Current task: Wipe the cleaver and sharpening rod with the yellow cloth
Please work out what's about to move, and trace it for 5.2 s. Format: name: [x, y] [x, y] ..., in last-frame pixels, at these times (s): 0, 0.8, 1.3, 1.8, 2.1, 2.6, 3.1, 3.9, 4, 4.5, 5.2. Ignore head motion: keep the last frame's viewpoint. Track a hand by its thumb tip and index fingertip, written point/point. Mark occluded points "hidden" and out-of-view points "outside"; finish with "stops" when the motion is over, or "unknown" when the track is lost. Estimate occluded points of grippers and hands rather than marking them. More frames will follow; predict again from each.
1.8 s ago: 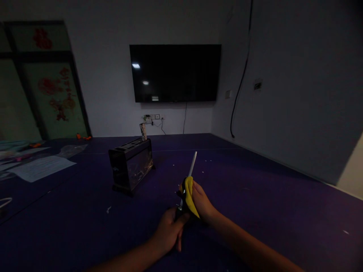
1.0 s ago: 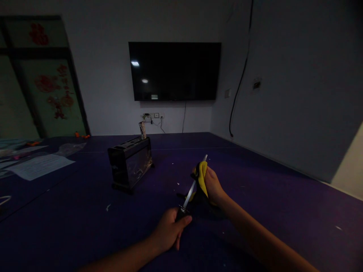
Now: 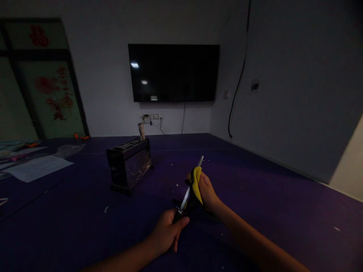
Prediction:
sharpening rod with black handle: [188, 193] [191, 195] [191, 195] [190, 194] [189, 195] [192, 197] stops
yellow cloth: [196, 188] [205, 184] [205, 185] [202, 185] [202, 186] [210, 186] stops
right hand: [195, 171]/[190, 178] [203, 165]/[199, 171] [202, 167]/[198, 170] [200, 168]/[196, 174] [200, 169]/[196, 174] [208, 167]/[206, 170] [208, 167]/[204, 170] [210, 166]/[208, 168] [210, 166]/[209, 169] [209, 166]/[205, 172] [209, 164]/[208, 168]

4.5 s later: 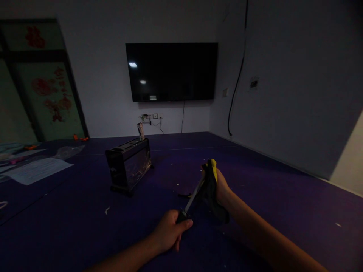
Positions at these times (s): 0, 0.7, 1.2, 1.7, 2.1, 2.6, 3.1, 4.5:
yellow cloth: [212, 186] [211, 185] [211, 186] [210, 186] [207, 187] [200, 189] [206, 190] [200, 188]
right hand: [209, 165]/[205, 170] [209, 163]/[208, 167] [210, 164]/[208, 169] [208, 168]/[203, 171] [204, 168]/[202, 172] [198, 170]/[193, 171] [207, 168]/[198, 165] [203, 167]/[194, 173]

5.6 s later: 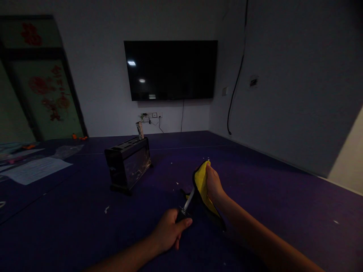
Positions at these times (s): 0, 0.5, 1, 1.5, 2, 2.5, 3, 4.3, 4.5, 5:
sharpening rod with black handle: [191, 195] [186, 192] [185, 190] [181, 185] [176, 182] [166, 179] [168, 181] [173, 179] [172, 180] [173, 183]
yellow cloth: [202, 187] [195, 192] [187, 198] [185, 206] [184, 213] [184, 211] [184, 213] [181, 213] [182, 216] [182, 216]
left hand: [192, 220]/[185, 225] [190, 214]/[184, 221] [189, 214]/[185, 220] [185, 212]/[182, 220] [179, 209]/[179, 214] [171, 202]/[172, 201] [169, 207]/[172, 206] [172, 202]/[175, 198] [171, 203]/[173, 200] [173, 205]/[176, 202]

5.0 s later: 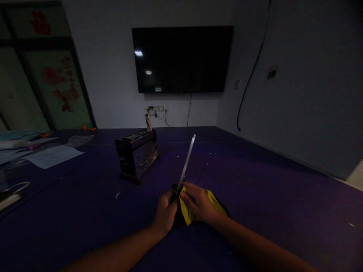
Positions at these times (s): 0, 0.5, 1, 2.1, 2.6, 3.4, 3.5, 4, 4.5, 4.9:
sharpening rod with black handle: [183, 175] [183, 174] [185, 172] [191, 172] [185, 168] [185, 170] stops
left hand: [183, 195]/[185, 193] [182, 198]/[184, 195] [183, 197]/[185, 194] [182, 196]/[183, 193] [181, 192]/[183, 189] [183, 197]/[184, 202] stops
right hand: [181, 194]/[179, 200] [183, 194]/[182, 194] [183, 196]/[179, 197] [187, 194]/[184, 194] [187, 197]/[180, 192] [183, 194]/[179, 194] [182, 194]/[180, 193] [183, 195]/[185, 195] [181, 194]/[182, 198] [183, 194]/[185, 196]

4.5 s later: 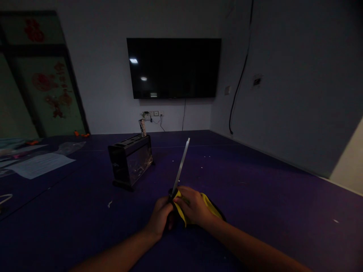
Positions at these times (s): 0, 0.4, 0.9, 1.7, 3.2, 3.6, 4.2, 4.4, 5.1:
sharpening rod with black handle: [178, 176] [178, 176] [176, 176] [165, 174] [93, 122] [99, 128] [103, 125] [104, 125] [136, 118]
yellow cloth: [187, 209] [188, 208] [187, 209] [186, 212] [200, 210] stops
left hand: [176, 201]/[178, 209] [176, 201]/[177, 209] [175, 201]/[176, 209] [169, 198]/[171, 199] [72, 122]/[66, 121] [80, 126]/[74, 126] unknown
right hand: [175, 199]/[175, 203] [176, 199]/[178, 201] [175, 198]/[176, 202] [175, 203]/[174, 206] [177, 206]/[179, 210] stops

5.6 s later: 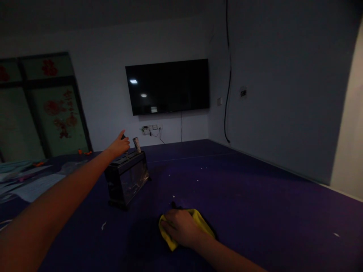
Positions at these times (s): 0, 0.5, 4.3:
sharpening rod with black handle: [125, 147] [126, 149] [221, 140]
left hand: [125, 147]/[126, 152] [127, 150]/[132, 154] [139, 150]/[158, 155]
right hand: [164, 224]/[167, 227] [164, 224]/[168, 227] [228, 157]/[253, 154]

